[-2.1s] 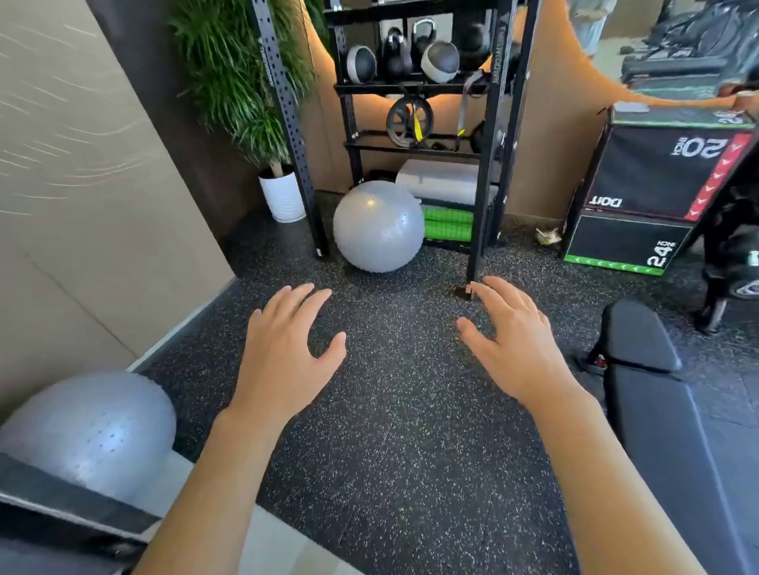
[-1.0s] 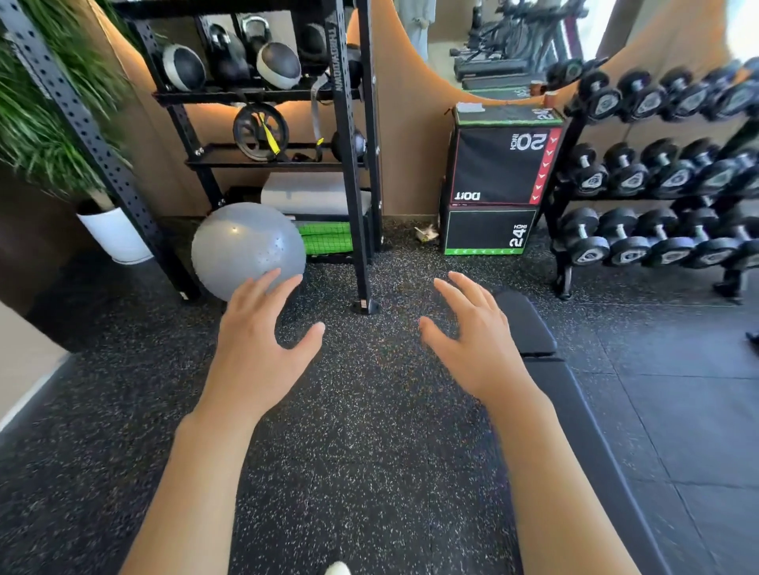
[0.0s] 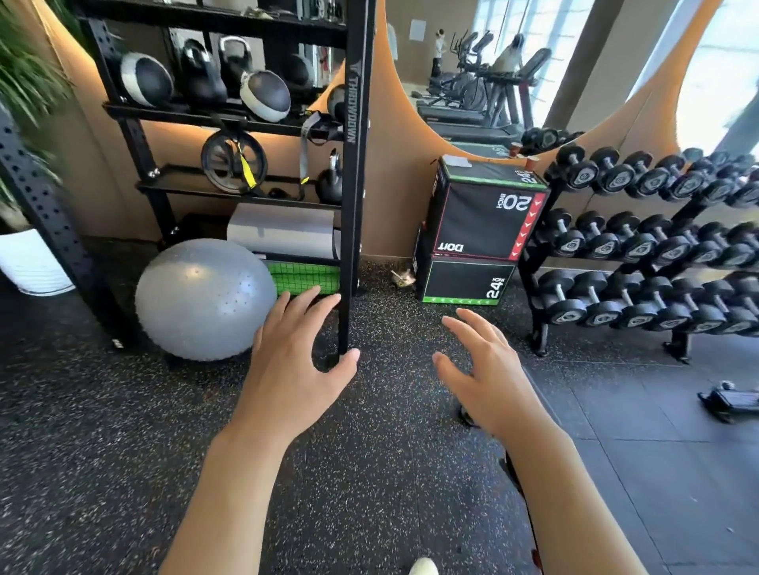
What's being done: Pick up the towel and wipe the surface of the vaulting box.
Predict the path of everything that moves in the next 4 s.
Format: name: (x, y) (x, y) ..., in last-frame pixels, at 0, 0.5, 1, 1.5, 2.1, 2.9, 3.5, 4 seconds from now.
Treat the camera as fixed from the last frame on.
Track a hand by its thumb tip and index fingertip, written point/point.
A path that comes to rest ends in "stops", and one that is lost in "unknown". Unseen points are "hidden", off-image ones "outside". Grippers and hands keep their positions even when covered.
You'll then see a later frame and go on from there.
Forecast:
left hand: (355, 346)/(339, 290) (444, 267)/(425, 236) (502, 239)/(490, 215) (480, 204)/(472, 187) (452, 163)/(446, 149) (498, 150)/(495, 138) (506, 149)/(501, 141) (489, 139)/(485, 132)
right hand: (436, 350)/(445, 310) (501, 276)/(509, 257) (559, 252)/(567, 243) (529, 213)/(537, 209) (500, 170)/(508, 164) (531, 155)/(535, 152) (531, 156)/(535, 154) (511, 144)/(514, 142)

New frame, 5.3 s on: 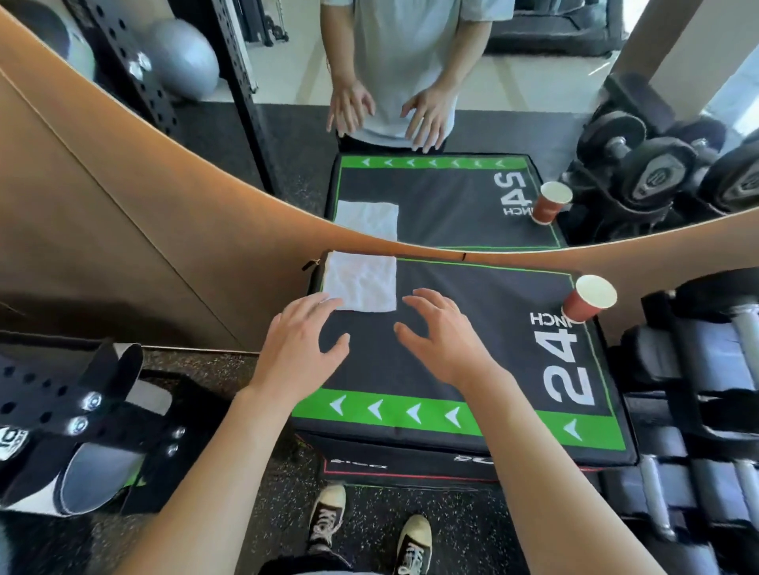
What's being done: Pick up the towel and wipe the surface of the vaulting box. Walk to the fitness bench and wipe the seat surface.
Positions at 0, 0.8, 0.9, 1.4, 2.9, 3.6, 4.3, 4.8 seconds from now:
small white towel: (361, 282) (361, 286) (369, 296) (441, 371) (442, 394) (449, 390) (519, 549) outside
left hand: (343, 335)/(337, 303) (336, 335)/(343, 309) (339, 342)/(347, 316) (391, 399)/(406, 377) (389, 388)/(398, 368) (388, 376)/(402, 358) (448, 482)/(475, 469) outside
right hand: (399, 324)/(408, 298) (370, 324)/(375, 305) (376, 339)/(381, 319) (427, 429)/(432, 407) (422, 404)/(431, 369) (449, 374)/(461, 379) (526, 537)/(545, 545) outside

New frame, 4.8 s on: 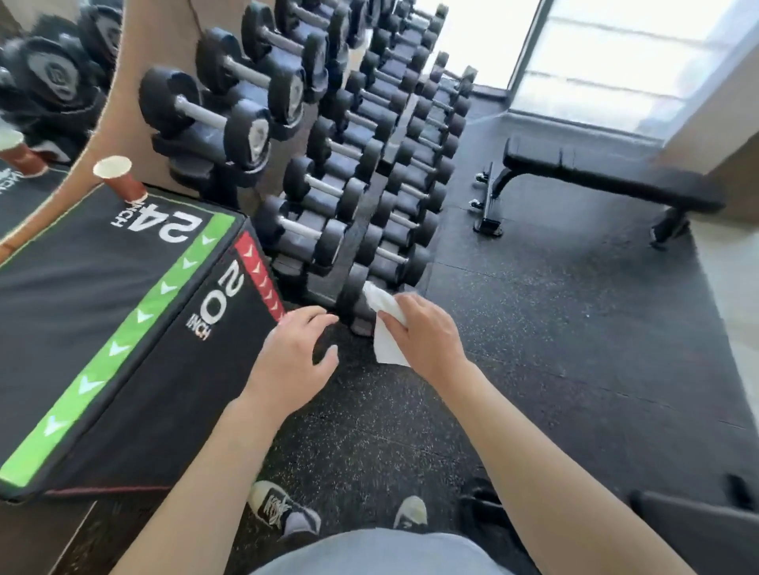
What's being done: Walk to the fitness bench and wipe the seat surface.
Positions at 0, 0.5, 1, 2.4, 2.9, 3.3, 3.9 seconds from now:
small white towel: (387, 322) (549, 368) (672, 512) outside outside outside (629, 534)
left hand: (331, 349)/(333, 320) (482, 364)/(490, 333) (589, 449)/(608, 423) outside/(758, 546) (707, 524)/(706, 489) (688, 559)/(676, 519) (558, 532)/(553, 506)
right hand: (384, 310)/(397, 301) (554, 355)/(561, 353) (683, 498)/(693, 507) outside outside outside (635, 529)/(634, 518)

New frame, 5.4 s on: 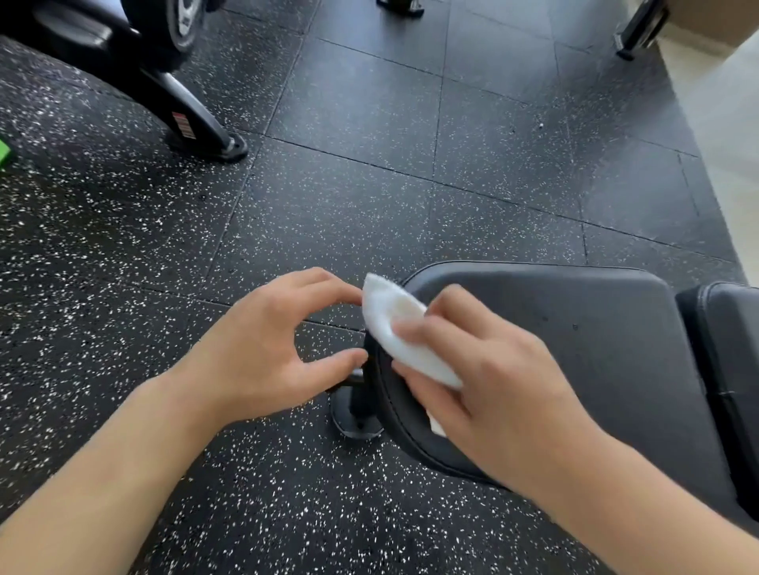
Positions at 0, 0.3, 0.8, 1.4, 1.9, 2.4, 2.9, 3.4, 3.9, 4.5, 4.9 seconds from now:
small white towel: (401, 330) (448, 280) (381, 398) (416, 384) (455, 322) (477, 270) (549, 294) (559, 356) (526, 352) (452, 394) (589, 287)
left hand: (362, 351)/(372, 301) (368, 374)/(378, 294) (351, 339)/(364, 289) (381, 332)/(400, 290) (426, 333)/(430, 278) (445, 344)/(462, 312) (513, 358)/(522, 322) (510, 351)/(514, 337) (459, 341)/(478, 315) (409, 322)/(434, 284) (400, 316)/(424, 280)
right hand: (409, 355)/(400, 329) (449, 285)/(450, 272) (403, 410)/(404, 400) (439, 398)/(429, 379) (457, 330)/(447, 283) (485, 297)/(473, 253) (552, 314)/(551, 264) (573, 373)/(566, 315) (543, 383)/(535, 352) (495, 419)/(481, 401) (587, 297)/(586, 254)

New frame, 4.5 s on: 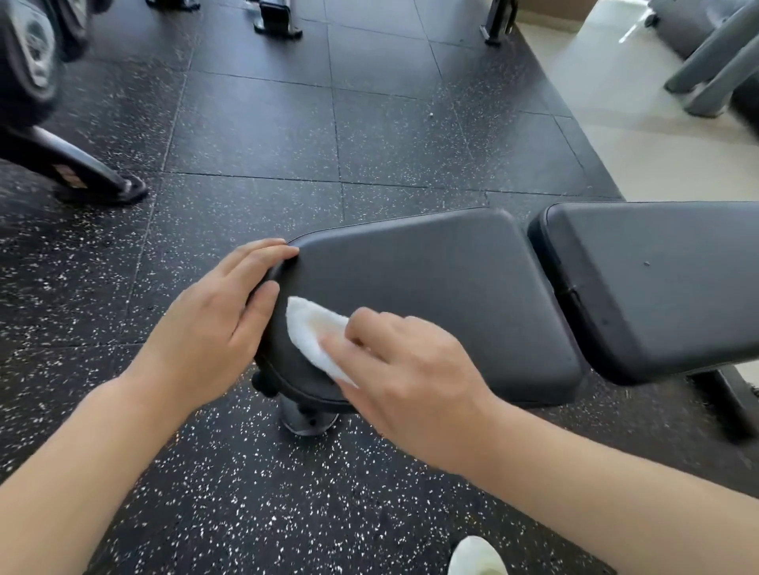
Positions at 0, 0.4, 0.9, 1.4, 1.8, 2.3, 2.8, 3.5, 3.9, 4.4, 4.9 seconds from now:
small white towel: (318, 337) (423, 222) (385, 212) (342, 226) (390, 196) (384, 210) (532, 308) (521, 220) (463, 256) (440, 304) (493, 268)
left hand: (271, 286)/(294, 252) (266, 285)/(283, 249) (256, 288)/(271, 250) (246, 287)/(266, 260) (254, 292)/(267, 258) (283, 306)/(292, 267) (450, 346)/(455, 313) (434, 334)/(450, 308) (420, 314)/(435, 294) (394, 305)/(405, 295) (362, 308)/(381, 287)
right hand: (358, 347)/(348, 337) (421, 231)/(415, 197) (392, 214)/(383, 190) (349, 235)/(340, 202) (390, 201)/(395, 191) (383, 219)/(385, 203) (541, 320)/(531, 289) (526, 219)/(518, 215) (475, 272)/(461, 228) (468, 322)/(454, 283) (505, 291)/(494, 238)

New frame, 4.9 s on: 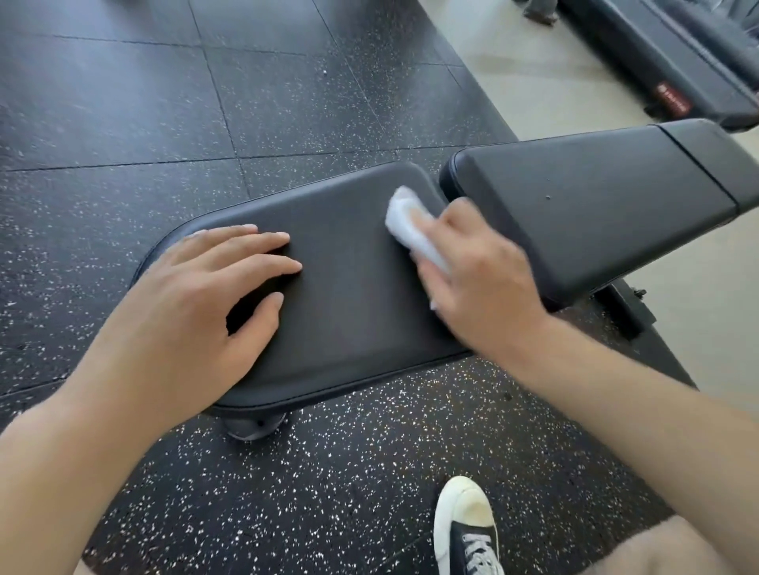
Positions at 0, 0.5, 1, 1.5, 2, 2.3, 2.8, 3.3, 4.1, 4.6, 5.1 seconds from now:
small white towel: (412, 225) (388, 180) (304, 160) (263, 199) (331, 198) (238, 321) (251, 266) (285, 229) (275, 174) (369, 148) (291, 152)
left hand: (277, 295)/(295, 268) (208, 290)/(223, 255) (135, 337)/(131, 268) (113, 327)/(133, 270) (205, 305)/(212, 260) (204, 273)/(224, 224) (220, 269)/(231, 209) (238, 235)/(208, 208) (230, 232)/(209, 223) (230, 234)/(206, 226) (233, 236)/(208, 231)
right hand: (428, 247)/(408, 194) (387, 183)/(373, 150) (311, 162)/(308, 155) (279, 214)/(250, 185) (341, 208)/(321, 184) (275, 339)/(233, 294) (287, 286)/(242, 239) (307, 238)/(302, 221) (265, 163)/(300, 181) (366, 134)/(378, 160) (283, 139)/(304, 168)

